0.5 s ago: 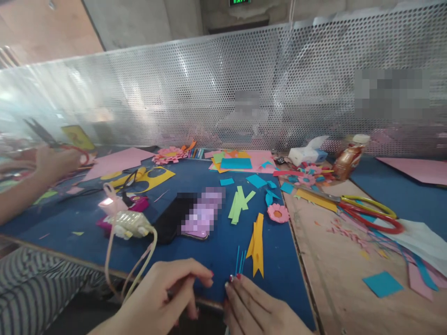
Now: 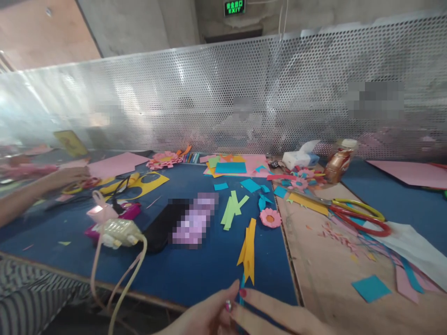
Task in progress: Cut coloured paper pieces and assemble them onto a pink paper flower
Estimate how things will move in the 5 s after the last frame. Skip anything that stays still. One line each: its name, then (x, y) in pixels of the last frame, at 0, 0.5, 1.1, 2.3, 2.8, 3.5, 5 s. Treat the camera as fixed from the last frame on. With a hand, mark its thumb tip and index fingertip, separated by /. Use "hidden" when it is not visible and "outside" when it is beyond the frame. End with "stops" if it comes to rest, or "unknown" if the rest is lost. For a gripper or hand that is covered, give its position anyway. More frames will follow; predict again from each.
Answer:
bunch of thin blue paper strips: (242, 287) (277, 246) (286, 219) (286, 222) (289, 219) (290, 225) (289, 225)
left hand: (241, 284)/(243, 301) (287, 226)/(297, 237) (295, 212)/(306, 219) (291, 214)/(299, 217) (297, 222)/(305, 222) (296, 225)/(306, 229) (300, 228)/(311, 230)

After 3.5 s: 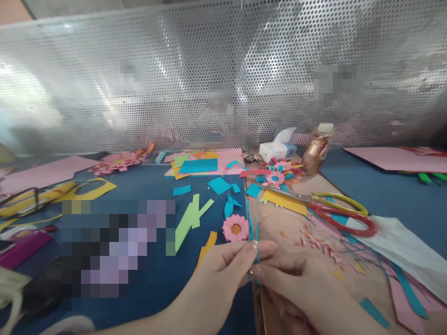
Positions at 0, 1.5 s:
right hand: (243, 261)/(250, 283) (248, 259)/(263, 291)

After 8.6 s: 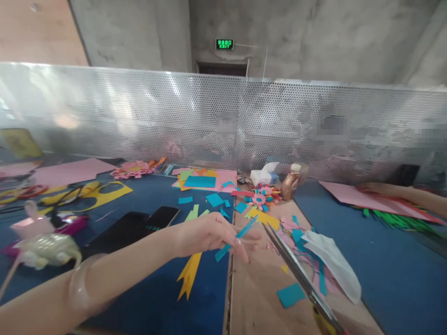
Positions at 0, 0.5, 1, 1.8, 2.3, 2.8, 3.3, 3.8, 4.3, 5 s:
bunch of thin blue paper strips: (236, 239) (261, 231) (268, 234) (274, 251) (272, 275) (275, 278) (276, 253) (277, 221) (278, 233) (270, 271)
large scissors with red and yellow handles: hidden hidden hidden (318, 237) (330, 238) stops
left hand: (236, 243)/(253, 256) (262, 236)/(280, 250) (270, 240)/(283, 253) (276, 258)/(281, 278) (283, 284)/(285, 298) (281, 291)/(282, 309) (277, 259)/(277, 266) (277, 223)/(280, 238) (279, 240)/(287, 254) (267, 265)/(271, 280)

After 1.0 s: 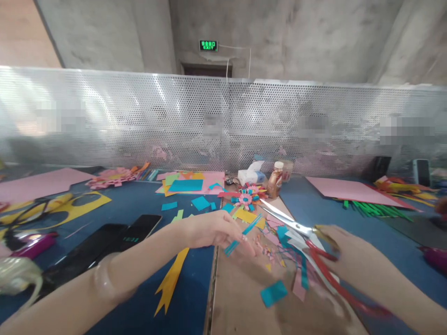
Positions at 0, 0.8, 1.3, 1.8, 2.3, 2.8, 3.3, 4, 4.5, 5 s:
bunch of thin blue paper strips: (243, 234) (250, 251) (248, 276) (252, 278) (254, 253) (253, 220) (251, 233) (242, 273) (240, 281) (243, 287)
left hand: (245, 241)/(257, 253) (252, 258)/(256, 278) (257, 284)/(259, 298) (255, 291)/(257, 310) (253, 259)/(255, 266) (252, 223)/(256, 237) (250, 240)/(258, 254) (237, 268)/(245, 282) (239, 273)/(247, 276) (238, 295)/(243, 295)

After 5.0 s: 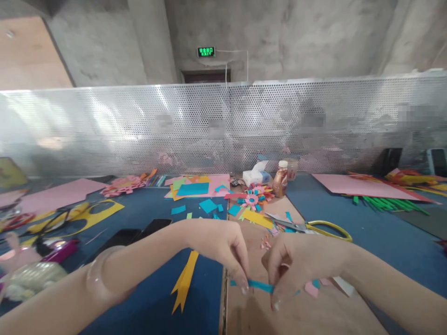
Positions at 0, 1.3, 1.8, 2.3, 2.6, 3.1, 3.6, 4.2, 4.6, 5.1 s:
bunch of thin blue paper strips: (254, 284) (251, 293) (248, 294) (250, 251) (244, 232) (240, 235) (246, 254) (244, 257) (239, 259) (211, 268)
left hand: (250, 291)/(255, 291) (246, 302)/(244, 315) (247, 303)/(245, 319) (250, 260)/(251, 261) (245, 232)/(245, 238) (244, 226)/(251, 226) (249, 252)/(256, 254) (247, 258)/(253, 265) (241, 261)/(249, 266) (218, 272)/(223, 279)
right hand: (273, 310)/(271, 301) (276, 283)/(263, 286) (267, 292)/(262, 297) (257, 268)/(252, 268) (248, 238)/(251, 247) (252, 236)/(249, 234) (253, 260)/(250, 261) (250, 272)/(249, 268) (244, 272)/(244, 271) (221, 271)/(220, 276)

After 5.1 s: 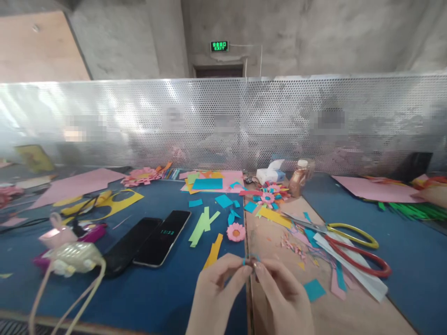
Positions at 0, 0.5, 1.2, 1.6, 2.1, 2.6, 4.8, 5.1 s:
bunch of thin blue paper strips: (249, 262) (193, 277) (184, 233) (189, 229) stops
orange paper scrap: (208, 175) (208, 175) (208, 175) (208, 175) (208, 175) (208, 175) (208, 166) (204, 156)
left hand: (250, 266)/(254, 274) (164, 269)/(173, 258) (177, 247)/(185, 232) (186, 251)/(190, 234) (191, 251)/(188, 229) (207, 210)/(210, 207) (210, 167)/(207, 167) (209, 154)/(201, 142)
right hand: (255, 266)/(251, 270) (209, 275)/(210, 278) (193, 217)/(191, 218) (191, 218)/(191, 224) (209, 205)/(212, 200) (287, 217)/(289, 220) (344, 240)/(347, 232) (347, 245)/(343, 234)

